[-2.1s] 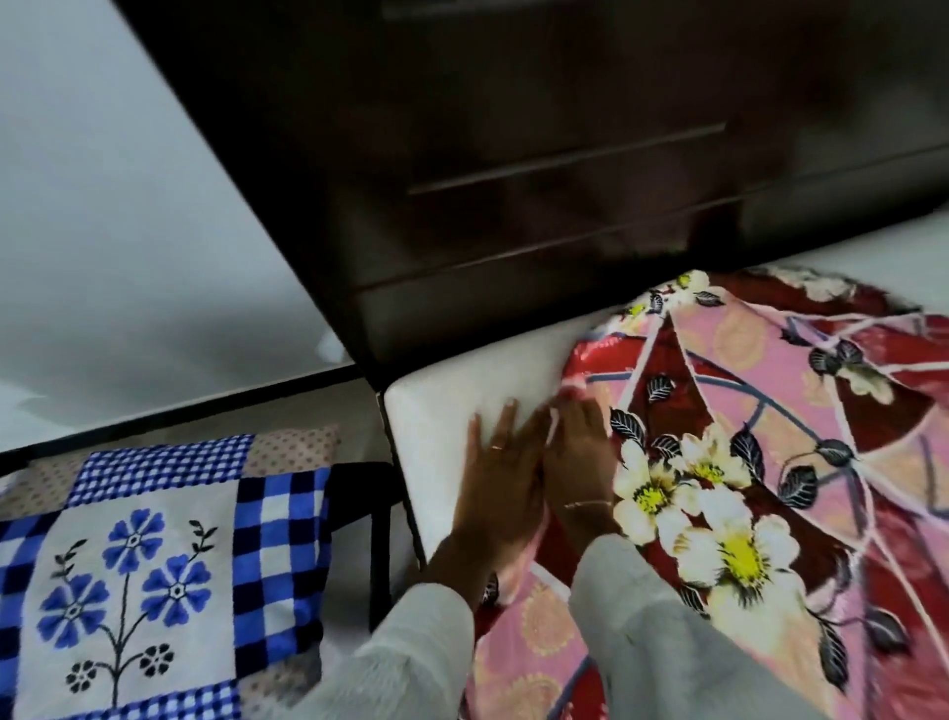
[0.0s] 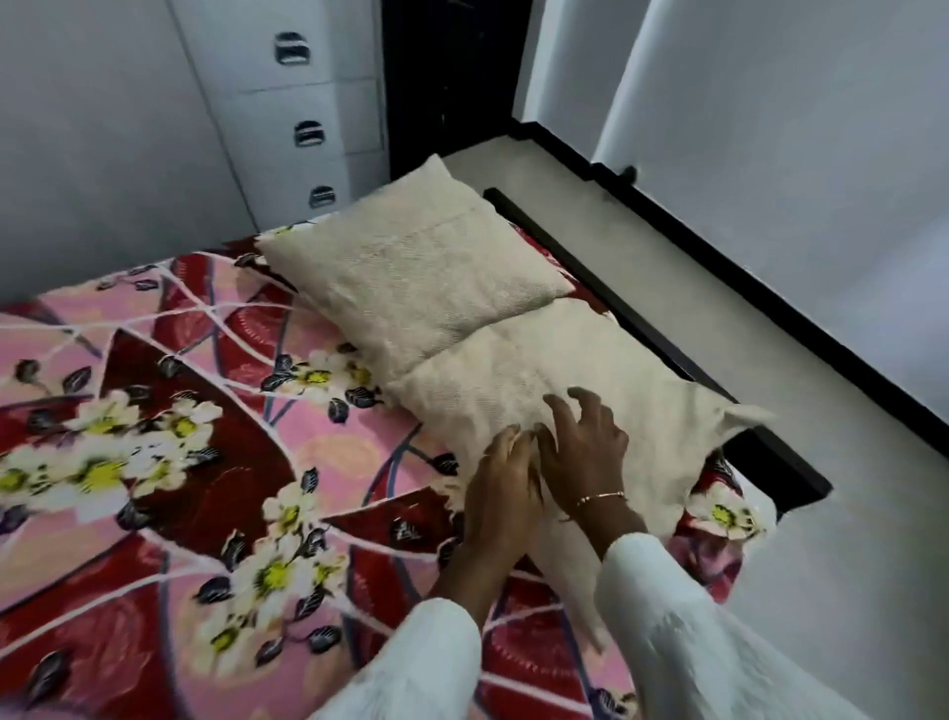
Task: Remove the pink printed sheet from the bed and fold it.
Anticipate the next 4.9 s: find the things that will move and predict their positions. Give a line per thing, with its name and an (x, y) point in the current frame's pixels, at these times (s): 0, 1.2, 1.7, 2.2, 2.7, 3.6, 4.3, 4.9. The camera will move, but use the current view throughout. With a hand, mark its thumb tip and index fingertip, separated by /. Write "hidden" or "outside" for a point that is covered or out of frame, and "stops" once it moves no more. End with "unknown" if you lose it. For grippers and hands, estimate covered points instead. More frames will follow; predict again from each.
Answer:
beige pillow: (571, 430) (567, 447) (343, 586) (255, 640) (202, 631) stops
beige pillow with stitched seam: (415, 267) (415, 267) (415, 267) (415, 267) (415, 267) (430, 269) (147, 384) (132, 402)
left hand: (532, 456)/(530, 430) (550, 430)/(478, 414) (280, 591)/(169, 566) (201, 600)/(157, 584) (405, 334)/(372, 328) (417, 317)/(370, 279) (65, 445)/outside (347, 437)/(349, 425)
right hand: (543, 430)/(552, 397) (592, 383)/(615, 356) (374, 542)/(408, 486) (306, 575)/(332, 528) (447, 324)/(446, 304) (471, 287)/(472, 239) (207, 393)/(209, 349) (358, 408)/(360, 357)

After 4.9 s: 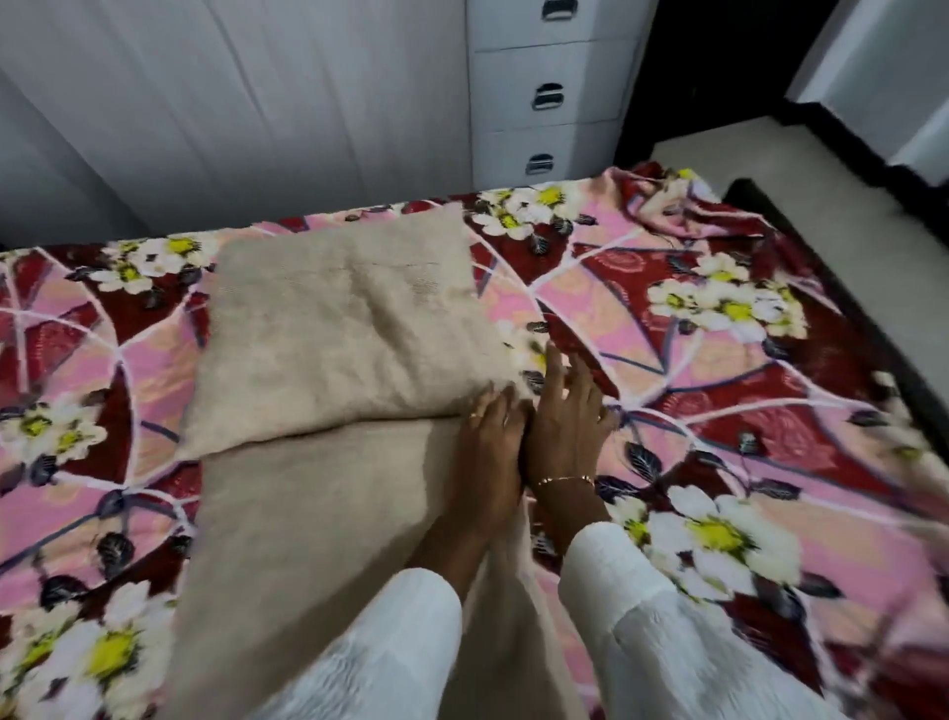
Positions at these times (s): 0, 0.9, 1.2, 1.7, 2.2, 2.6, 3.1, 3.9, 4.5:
pink floral printed sheet: (652, 386) (766, 569) (751, 513) (626, 405) (639, 305) (594, 257) (501, 229) (457, 239) (479, 257)
left hand: (520, 429)/(523, 414) (913, 708)/(895, 700) (729, 646)/(684, 618) (559, 533)/(550, 517) (654, 399)/(640, 356) (598, 337)/(601, 292) (438, 203)/(427, 203) (504, 289)/(481, 254) (508, 284)/(493, 280)
right hand: (538, 400)/(556, 346) (926, 708)/(933, 653) (760, 655)/(729, 563) (583, 523)/(544, 497) (689, 380)/(717, 353) (632, 320)/(663, 286) (434, 192)/(428, 179) (457, 208)/(453, 189) (526, 298)/(523, 297)

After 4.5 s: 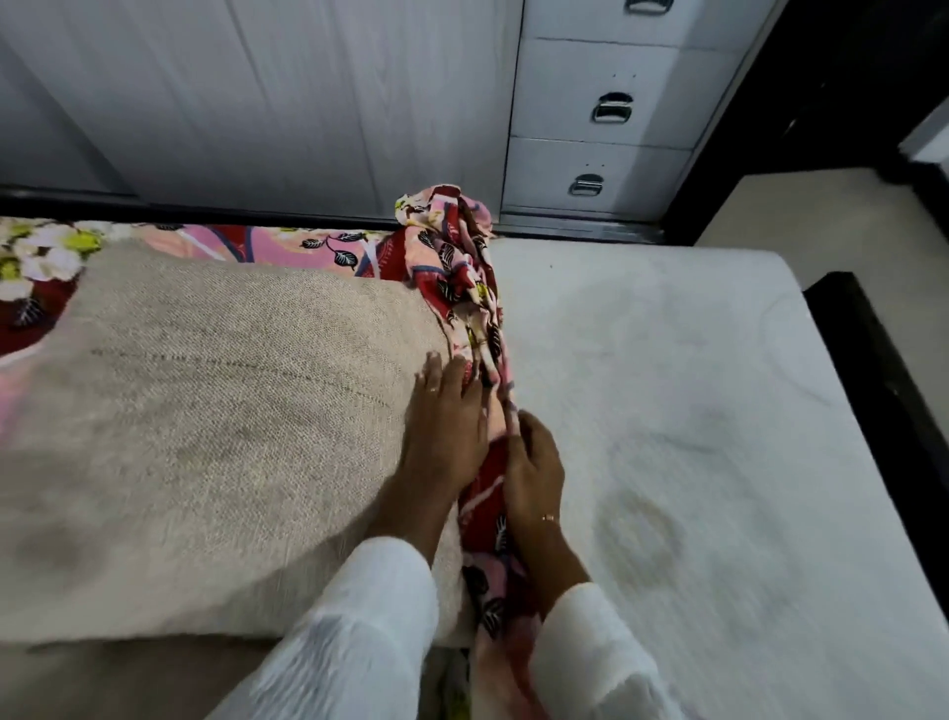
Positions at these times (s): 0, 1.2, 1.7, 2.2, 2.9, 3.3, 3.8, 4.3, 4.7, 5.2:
pink floral printed sheet: (467, 327) outside stops
beige pillow: (133, 683) outside outside outside outside outside stops
beige pillow with stitched seam: (230, 438) (230, 438) (230, 438) (230, 438) (230, 438) (230, 438) (254, 437) (250, 436) (408, 422) (846, 441)
left hand: (485, 402)/(472, 378) outside outside outside outside outside (235, 501)/(137, 439) (174, 505)/(162, 447) (328, 482)/(348, 400) (838, 500)/(850, 439)
right hand: (508, 424)/(507, 413) outside outside outside outside outside (290, 482)/(363, 415) (331, 489)/(334, 428) (564, 459)/(563, 377) outside

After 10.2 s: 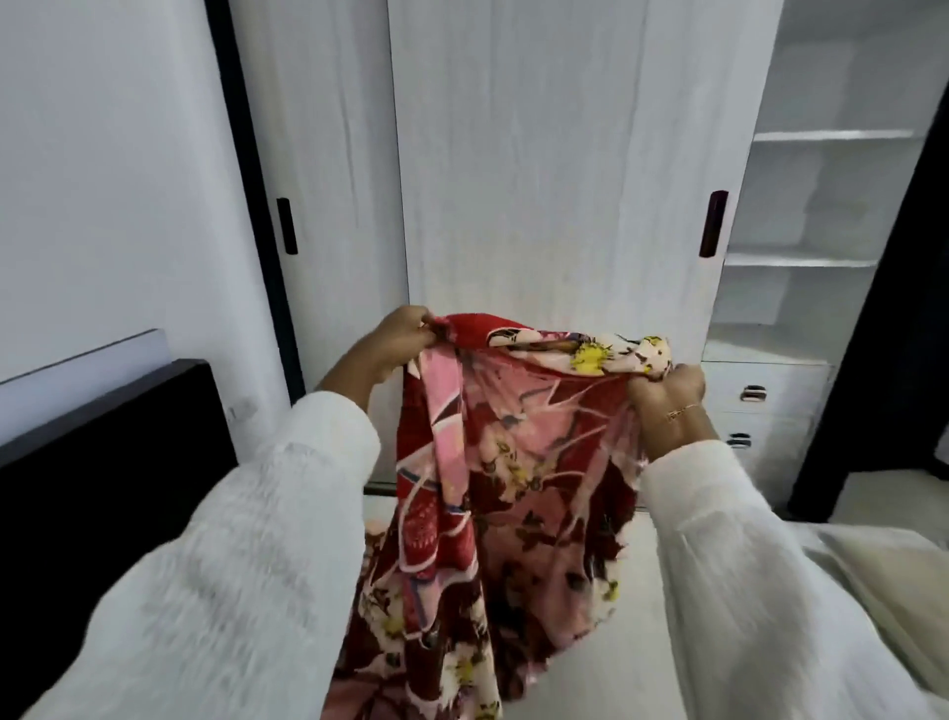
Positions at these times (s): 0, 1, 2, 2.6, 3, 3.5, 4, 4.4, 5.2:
pink floral printed sheet: (489, 505) (474, 501) (486, 519) (498, 546) (508, 550) (511, 551) (499, 517) (471, 531) (492, 536)
left hand: (440, 337)/(446, 334) (439, 300)/(450, 326) (462, 324)/(477, 326) (533, 374)/(515, 382) (519, 352)/(514, 371) (534, 369)/(538, 372) (472, 288)/(475, 298) (532, 321)/(492, 340) (476, 320)/(462, 327)
right hand: (640, 362)/(639, 350) (561, 381)/(545, 371) (604, 395)/(590, 379) (558, 355)/(553, 358) (577, 376)/(560, 373) (558, 387)/(558, 382) (642, 420)/(631, 414) (505, 364)/(518, 360) (609, 441)/(607, 438)

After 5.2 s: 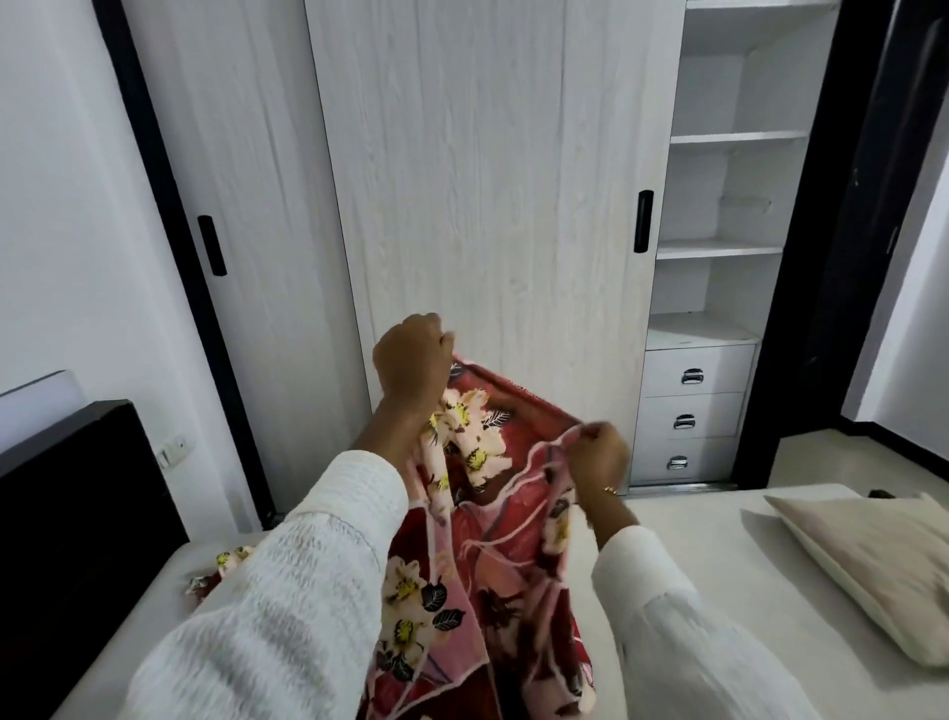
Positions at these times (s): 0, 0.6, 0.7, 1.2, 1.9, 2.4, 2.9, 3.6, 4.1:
pink floral printed sheet: (482, 549) (493, 514) (494, 509) (499, 472) (479, 493) (484, 422) (492, 421) (491, 481) (531, 488)
left hand: (443, 327)/(428, 335) (502, 301)/(499, 324) (500, 291)/(501, 309) (486, 308)/(475, 297) (483, 256)/(487, 275) (506, 212)/(474, 238) (448, 171)/(438, 206) (485, 303)/(455, 255) (487, 281)/(496, 283)
right hand: (586, 436)/(583, 433) (542, 360)/(548, 376) (561, 392)/(561, 398) (569, 246)/(555, 247) (528, 351)/(528, 365) (548, 147)/(527, 145) (590, 355)/(601, 366) (549, 326)/(536, 321) (578, 371)/(570, 377)

